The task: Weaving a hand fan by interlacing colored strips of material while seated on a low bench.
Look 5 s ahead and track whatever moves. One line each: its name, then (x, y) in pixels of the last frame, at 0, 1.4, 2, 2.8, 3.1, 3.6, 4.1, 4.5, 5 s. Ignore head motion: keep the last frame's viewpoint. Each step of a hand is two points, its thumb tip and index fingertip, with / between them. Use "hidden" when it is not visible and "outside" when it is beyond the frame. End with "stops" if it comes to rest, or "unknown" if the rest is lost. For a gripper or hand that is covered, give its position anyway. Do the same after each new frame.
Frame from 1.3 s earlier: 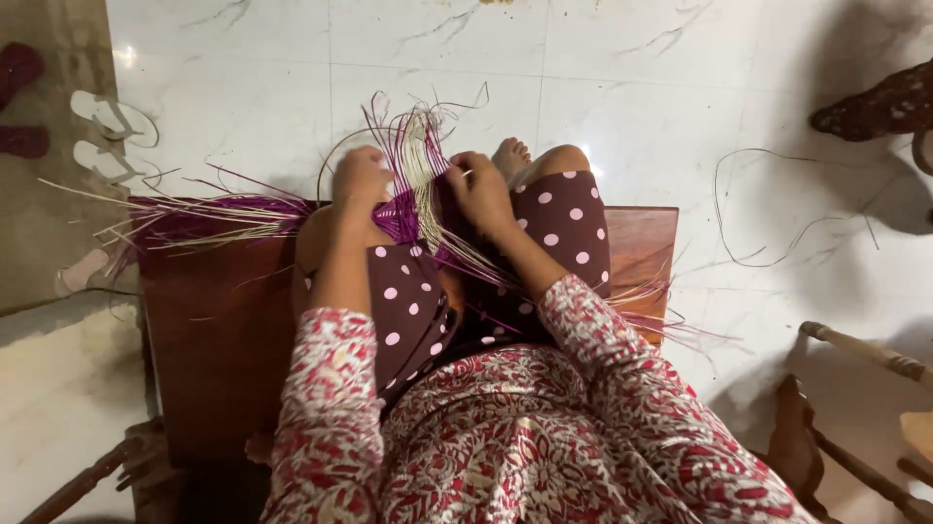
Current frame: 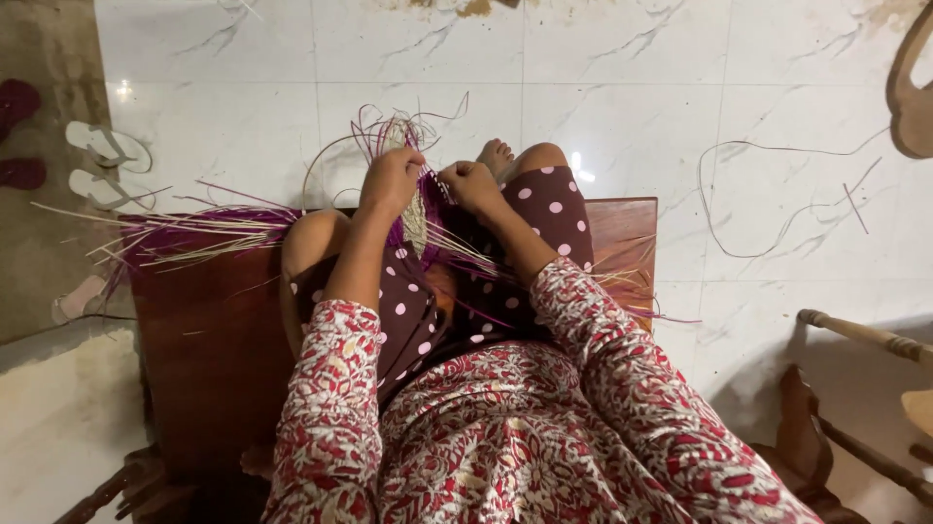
thin purple strip: hidden (456, 177) (455, 166) (454, 89) (444, 53) (447, 85) (450, 108) hidden hidden
left hand: (414, 166)/(423, 162) (419, 174)/(415, 177) (477, 101)/(482, 104) (462, 37)/(474, 30) (424, 9)/(435, 12) (426, 157)/(415, 163) (473, 73)/(476, 70) (424, 161)/(423, 163) (440, 149)/(435, 156)
right hand: (439, 174)/(441, 183) (429, 165)/(432, 173) (419, 165)/(429, 167) (435, 156)/(435, 164) (428, 151)/(437, 167) (437, 162)/(436, 171) (428, 160)/(432, 165) (428, 161)/(432, 171) (433, 170)/(437, 158)

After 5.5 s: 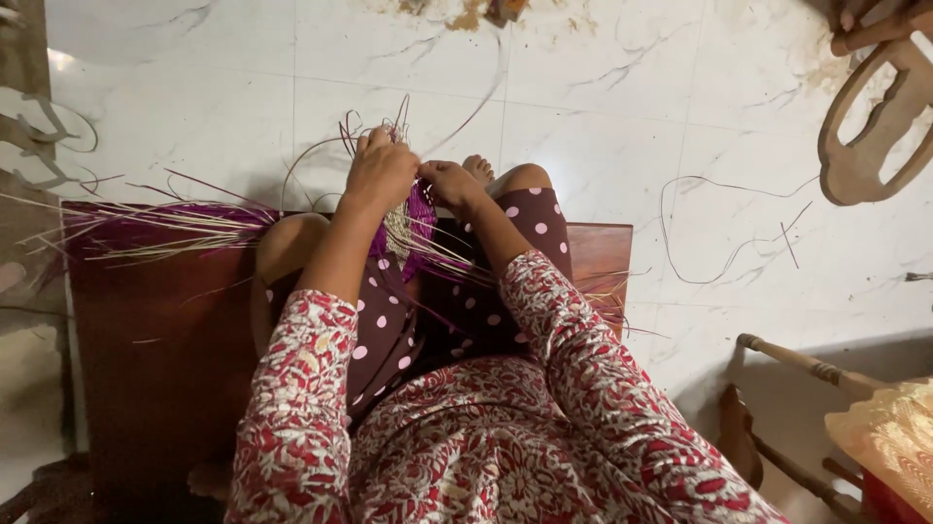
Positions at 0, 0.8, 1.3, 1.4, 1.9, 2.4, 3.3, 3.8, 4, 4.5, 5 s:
thin purple strip: hidden (171, 52) (313, 146) (329, 157) (387, 195) (396, 191) (375, 214) (379, 213) (385, 210) hidden hidden
left hand: (405, 167)/(406, 189) (96, 65)/(121, 45) (392, 172)/(392, 178) (392, 179)/(389, 182) (351, 201)/(349, 201) (355, 206)/(353, 207) (270, 265)/(257, 290) (265, 270)/(260, 281) (281, 228)/(264, 233) (384, 200)/(376, 202) (373, 148)/(369, 154)
right hand: (417, 166)/(412, 181) (413, 180)/(415, 178) (413, 176)/(415, 168) (412, 174)/(414, 169) (426, 178)/(421, 174) (425, 180)/(421, 173) (437, 191)/(432, 185) (439, 193)/(437, 185) stops

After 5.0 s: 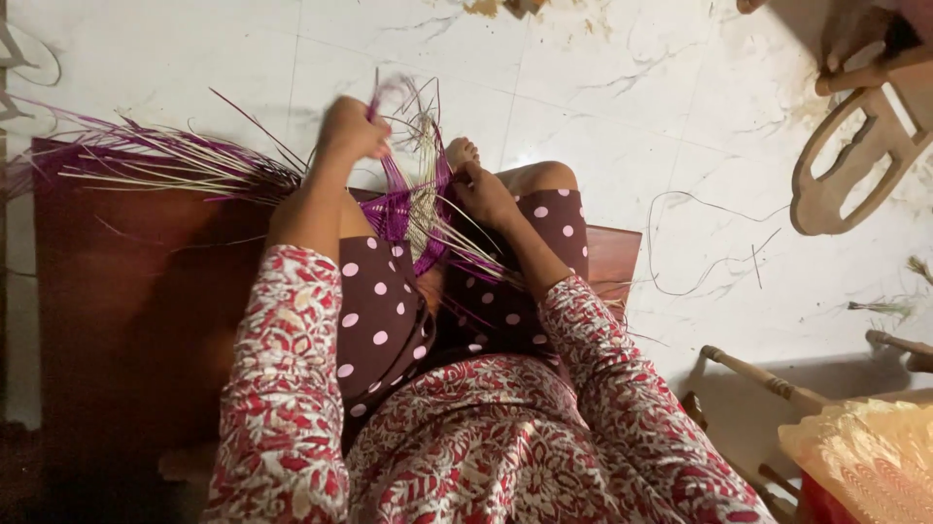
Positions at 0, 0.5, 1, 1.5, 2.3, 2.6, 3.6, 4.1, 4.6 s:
left hand: (390, 128)/(384, 135) (391, 206)/(392, 193) (393, 199)/(396, 192) (385, 190)/(390, 185) (388, 191)/(388, 187) (387, 182)/(383, 180) (388, 184)/(396, 186) (391, 178)/(391, 178) (376, 182)/(385, 174)
right hand: (456, 187)/(456, 176) (460, 186)/(459, 175) (459, 187)/(462, 175) (422, 180)/(414, 177) (400, 166)/(393, 177) (383, 169)/(387, 172) (393, 213)/(407, 211) (391, 179)/(409, 179) (394, 156)/(392, 164)

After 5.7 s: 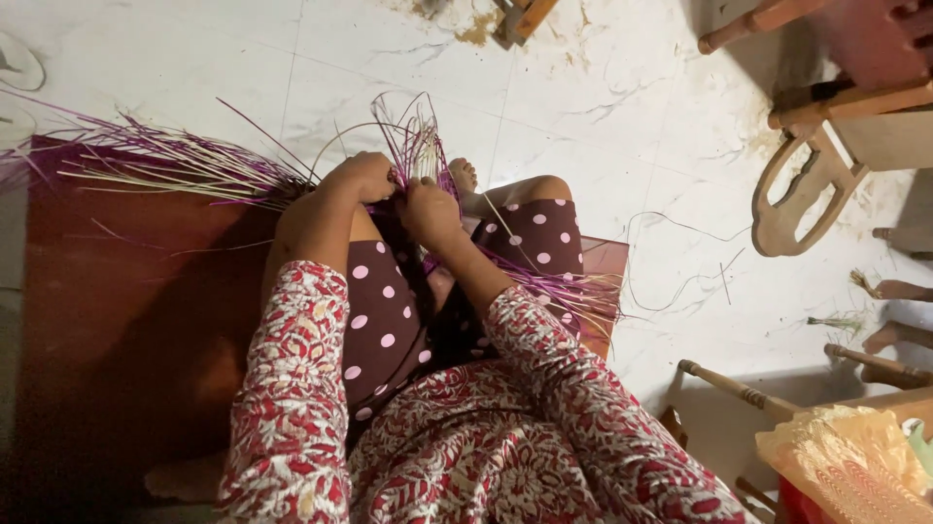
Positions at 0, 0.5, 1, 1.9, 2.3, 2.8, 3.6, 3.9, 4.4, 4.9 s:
purple and cream woven fan: (408, 208) (415, 224) (410, 218) (408, 219) (416, 225) stops
left hand: (390, 187)/(385, 193) (386, 192)/(385, 195) (399, 191)/(391, 191) (402, 191)/(396, 190) (405, 193)/(394, 192) (404, 192)/(396, 194) (405, 191)/(401, 191) (404, 192)/(399, 193) (409, 192)/(404, 198) (411, 191)/(405, 192)
right hand: (395, 200)/(412, 198) (405, 182)/(416, 182) (401, 198)/(419, 203) (405, 200)/(420, 205) (406, 194)/(423, 188) (417, 199)/(426, 204) (413, 200)/(427, 205) (414, 179)/(423, 177) (413, 202)/(425, 204) (419, 192)/(430, 186)

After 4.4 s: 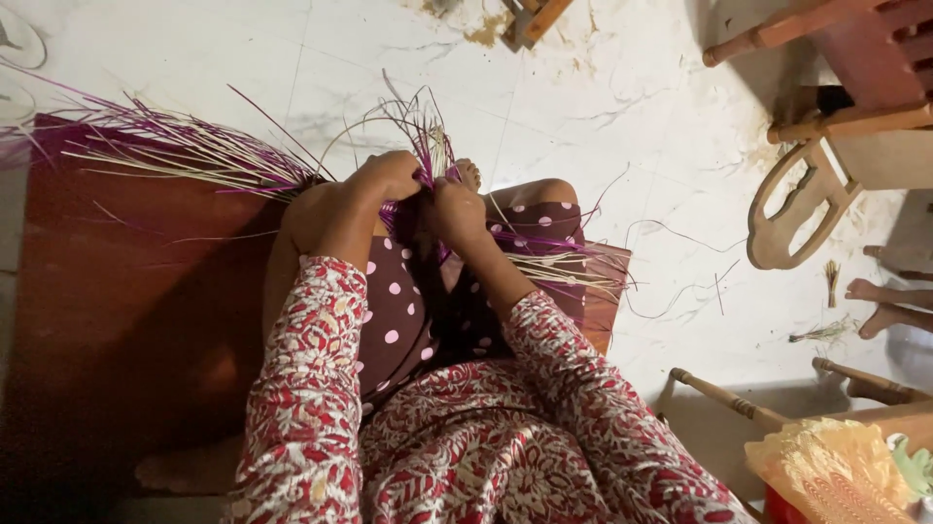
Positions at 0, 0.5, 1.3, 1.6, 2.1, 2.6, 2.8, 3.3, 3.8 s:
right hand: (420, 198)/(432, 201) (426, 188)/(438, 184) (428, 183)/(438, 181) (424, 202)/(438, 200) (435, 190)/(445, 185) (430, 203)/(441, 203) (433, 181)/(444, 186) (426, 208)/(438, 206) (442, 182)/(444, 166)

